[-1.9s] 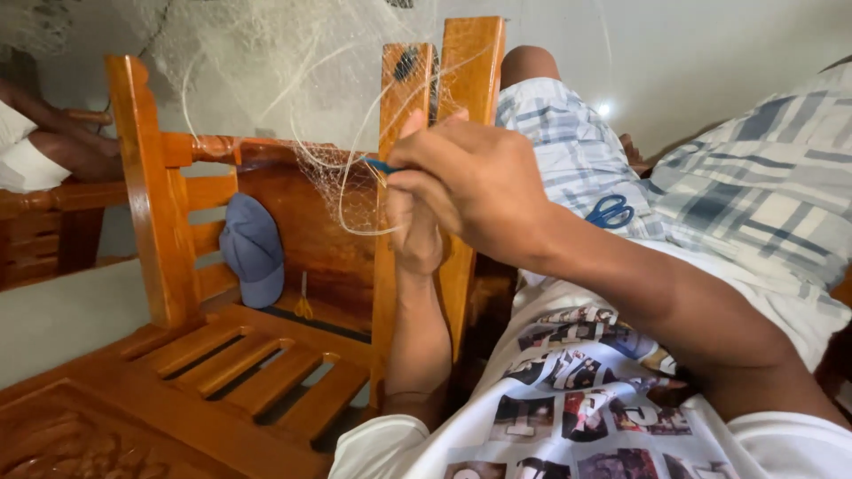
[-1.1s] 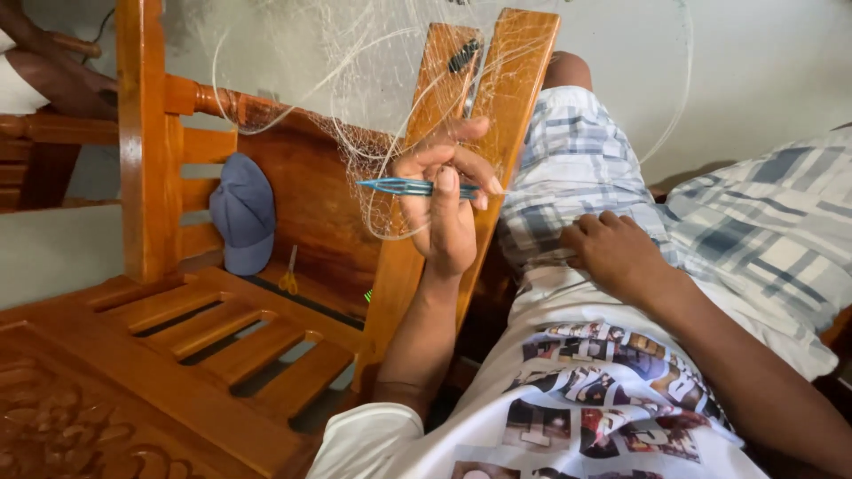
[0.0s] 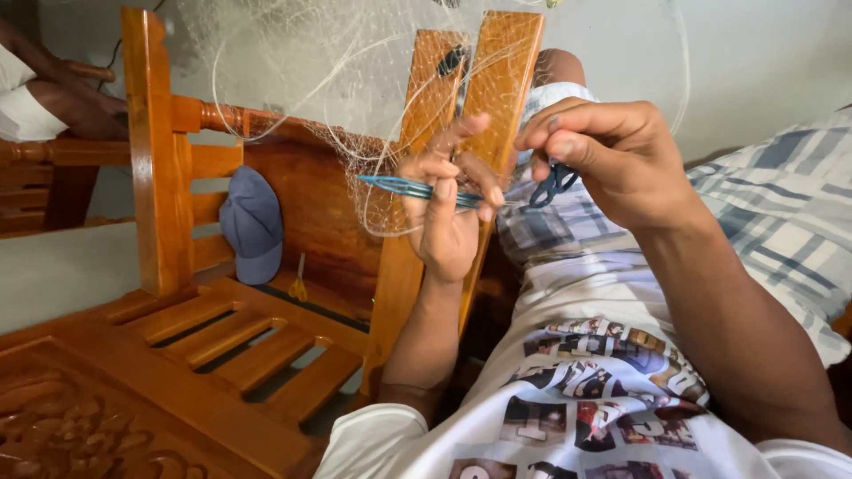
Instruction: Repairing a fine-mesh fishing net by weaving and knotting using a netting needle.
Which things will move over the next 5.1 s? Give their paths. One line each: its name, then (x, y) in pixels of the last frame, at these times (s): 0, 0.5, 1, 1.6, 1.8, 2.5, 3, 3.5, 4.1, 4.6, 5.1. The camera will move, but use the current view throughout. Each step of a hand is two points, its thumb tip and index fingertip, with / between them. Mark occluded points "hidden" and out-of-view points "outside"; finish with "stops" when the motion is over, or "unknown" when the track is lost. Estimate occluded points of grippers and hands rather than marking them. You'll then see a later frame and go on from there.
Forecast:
blue netting needle: (419, 190) (411, 213) (413, 207) (414, 203) (423, 206) (432, 208) (426, 202) (375, 170) (335, 182) (471, 99) (617, 9)
fine-mesh fishing net: (373, 100) (382, 102) (383, 105) (384, 108) (387, 110) (394, 112) (392, 111) (343, 86) (331, 68) (344, 69) (346, 65)
blue-handled scissors: (554, 180) (558, 142) (520, 162) (513, 156) (562, 168) (518, 165) (524, 163) (606, 219) (591, 232) stops
left hand: (446, 180)/(454, 179) (441, 201)/(441, 203) (444, 200)/(446, 201) (446, 192)/(446, 197) (453, 197)/(455, 198) (467, 197)/(468, 196) (459, 190)/(459, 192) (391, 159)/(390, 149) (373, 144)/(375, 133) (401, 137)/(394, 124) (332, 157)/(316, 141)
right hand: (555, 149)/(540, 140) (548, 146)/(538, 141) (504, 179)/(516, 152) (514, 167)/(517, 145) (512, 184)/(522, 155) (515, 170)/(525, 150) (517, 170)/(522, 147) (535, 248)/(538, 251) (338, 238)/(323, 194) (643, 197)/(577, 181) (569, 16)/(554, 7)

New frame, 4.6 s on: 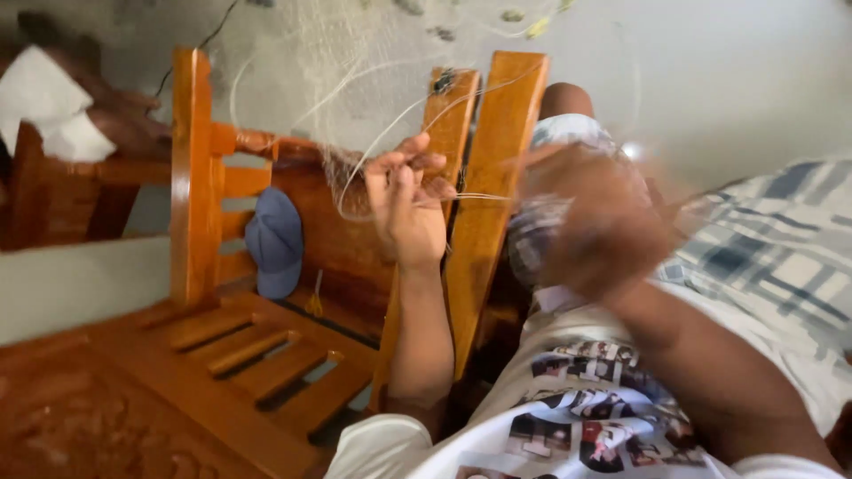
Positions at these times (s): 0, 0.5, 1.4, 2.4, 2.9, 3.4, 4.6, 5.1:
blue netting needle: (469, 138) (597, 62) (606, 155) (647, 146) (655, 140) (608, 173) (641, 177) (647, 175)
fine-mesh fishing net: (359, 113) (362, 110) (401, 120) (452, 91) (458, 97) (432, 102) (472, 116) (455, 128)
left hand: (409, 170)/(403, 159) (348, 188)/(334, 174) (330, 209)/(333, 186) (477, 182)/(478, 178) (456, 181)/(454, 181) (534, 193)/(524, 183) (503, 182)/(471, 186) (495, 205)/(479, 195)
right hand: (611, 223)/(556, 209) (555, 68)/(542, 60) (560, 175)/(561, 158) (599, 149)/(597, 137) (611, 145)/(616, 139) (560, 179)/(551, 169) (592, 185)/(599, 171) (596, 186)/(607, 178)

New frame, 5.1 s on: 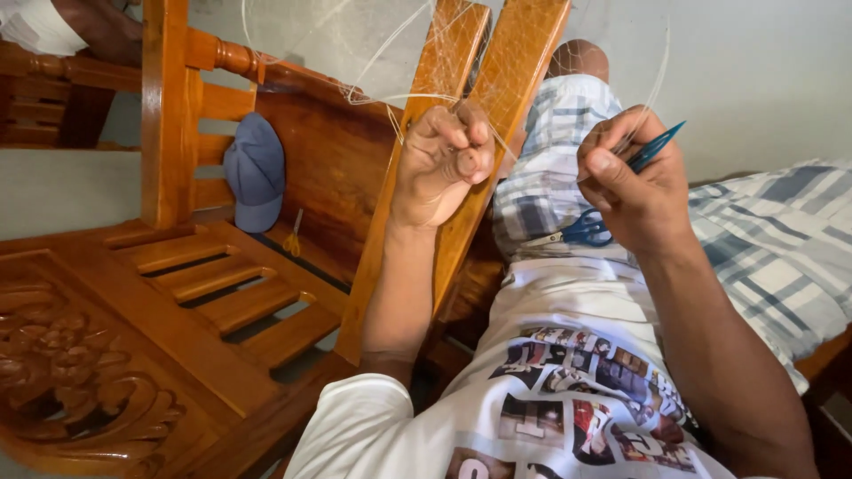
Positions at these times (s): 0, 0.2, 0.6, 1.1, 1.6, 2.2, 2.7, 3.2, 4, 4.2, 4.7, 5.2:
blue netting needle: (648, 150) (663, 147) (666, 146) (675, 143) (708, 141) (625, 174) (619, 172) (603, 148) (576, 180) (575, 194) (589, 203) (605, 213)
fine-mesh fishing net: (446, 60) (448, 61) (450, 56) (450, 53) (444, 66) (452, 66) (452, 70) (455, 70) (458, 73) (460, 75) (441, 93) (437, 89)
left hand: (477, 158)/(461, 144) (475, 178)/(459, 144) (456, 165)/(456, 123) (478, 145)/(470, 124) (521, 166)/(514, 144) (531, 172)/(540, 106) (495, 178)/(492, 166) (507, 173)/(469, 163) (488, 192)/(448, 173) (491, 202)/(454, 183) (496, 206)/(461, 203) (488, 192)/(455, 194)
right hand: (591, 153)/(605, 147) (605, 149)/(620, 144) (609, 146)/(627, 142) (614, 142)/(632, 140) (646, 121)/(698, 73) (554, 154)/(553, 140) (545, 163)/(545, 147) (530, 146)/(532, 135) (518, 166)/(534, 153) (515, 178)/(538, 171) (549, 239)/(548, 229) (574, 233)/(576, 241)

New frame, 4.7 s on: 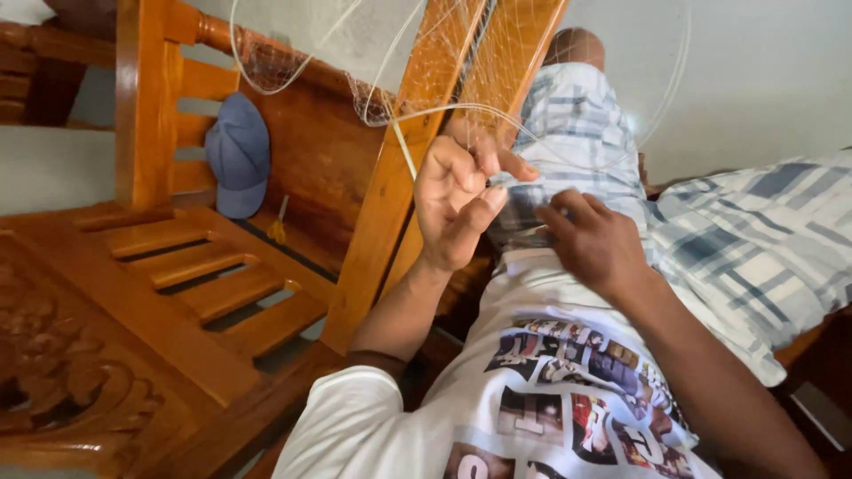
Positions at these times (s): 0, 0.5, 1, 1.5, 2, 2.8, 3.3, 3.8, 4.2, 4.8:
blue netting needle: (595, 188) (612, 199) (632, 211) (566, 213) (552, 229) (563, 181) (557, 169) (629, 196) (603, 207) (570, 221)
fine-mesh fishing net: (446, 67) (442, 62) (429, 60) (432, 62) (443, 69) (441, 67) (444, 66) (435, 64) (435, 65) (424, 68)
blue-handled scissors: hidden hidden (578, 169) (523, 164) (522, 169) (518, 176) (514, 162) (603, 221) hidden hidden
left hand: (499, 190)/(463, 186) (493, 174)/(457, 176) (475, 168)/(440, 168) (497, 179)/(457, 187) (506, 181)/(463, 192) (491, 175)/(469, 185) (494, 170)/(471, 179) (475, 176)/(463, 160) (495, 164)/(460, 154) (487, 171)/(467, 161)
right hand: (545, 226)/(545, 216) (570, 221)/(572, 230) (560, 187)/(561, 163) (526, 168)/(525, 150) (557, 155)/(527, 150) (515, 188)/(500, 168) (516, 179)/(503, 166) (573, 203)/(566, 199) (537, 232)/(522, 239) (526, 216)/(526, 212)

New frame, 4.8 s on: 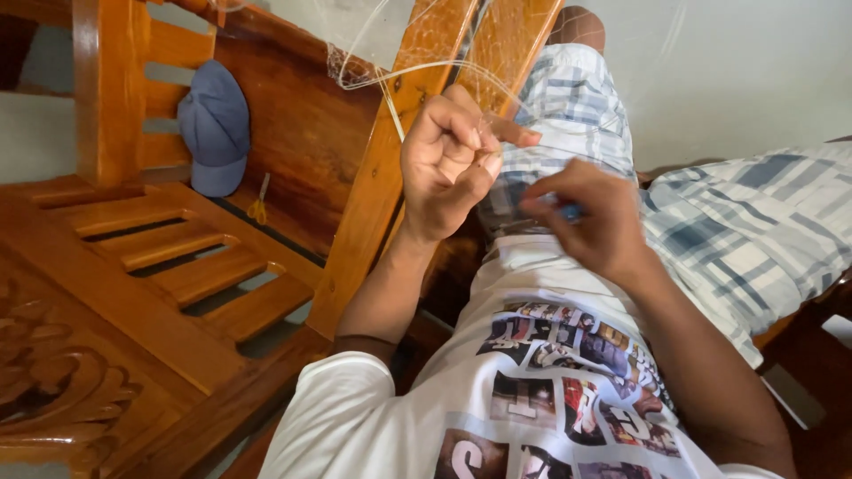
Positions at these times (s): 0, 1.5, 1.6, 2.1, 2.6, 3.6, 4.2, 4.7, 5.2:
blue netting needle: (570, 212) (612, 154) (621, 136) (609, 122) (617, 126) (629, 144) (575, 155) outside (592, 94)
fine-mesh fishing net: (433, 43) (445, 42) (461, 38) outside outside (433, 9) outside outside outside
left hand: (494, 157)/(474, 146) (511, 158)/(490, 149) (516, 151)/(492, 142) (496, 96)/(477, 102) (504, 103)/(480, 102) (500, 127)/(512, 134) (506, 200)/(476, 155) (430, 126)/(403, 121) (514, 170)/(467, 114)
right hand: (526, 205)/(526, 202) (540, 148)/(538, 117) (539, 120)/(547, 116) (536, 112)/(538, 103) (548, 104)/(548, 105) (571, 134)/(569, 128) (590, 170)/(549, 142) outside (633, 73)/(589, 66)

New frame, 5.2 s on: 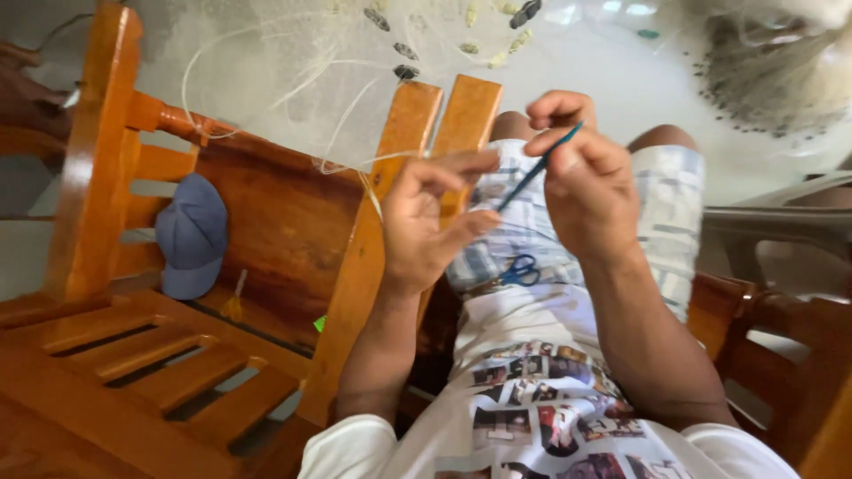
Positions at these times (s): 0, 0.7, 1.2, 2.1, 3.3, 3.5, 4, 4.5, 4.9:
blue netting needle: (538, 168) (581, 165) (620, 187) (587, 217) (545, 159) (554, 161) (584, 175) (591, 187) (575, 202)
fine-mesh fishing net: (359, 87) (387, 96) (412, 99) (429, 104) (405, 121) (409, 124) (419, 134) (431, 134) (436, 136)
left hand: (496, 221)/(457, 187) (503, 191)/(469, 199) (491, 204)/(459, 209) (495, 198)/(461, 196) (445, 203)/(436, 203) (448, 203)/(440, 202) (479, 202)/(494, 196) (488, 212)/(501, 208) (487, 213)/(495, 206)
right hand: (560, 153)/(532, 152) (561, 177)/(546, 161) (549, 195)/(554, 188) (509, 201)/(512, 191) (494, 174)/(487, 173) (503, 176)/(495, 175) (524, 188)/(523, 180) (531, 198)/(533, 192) (516, 202)/(513, 198)

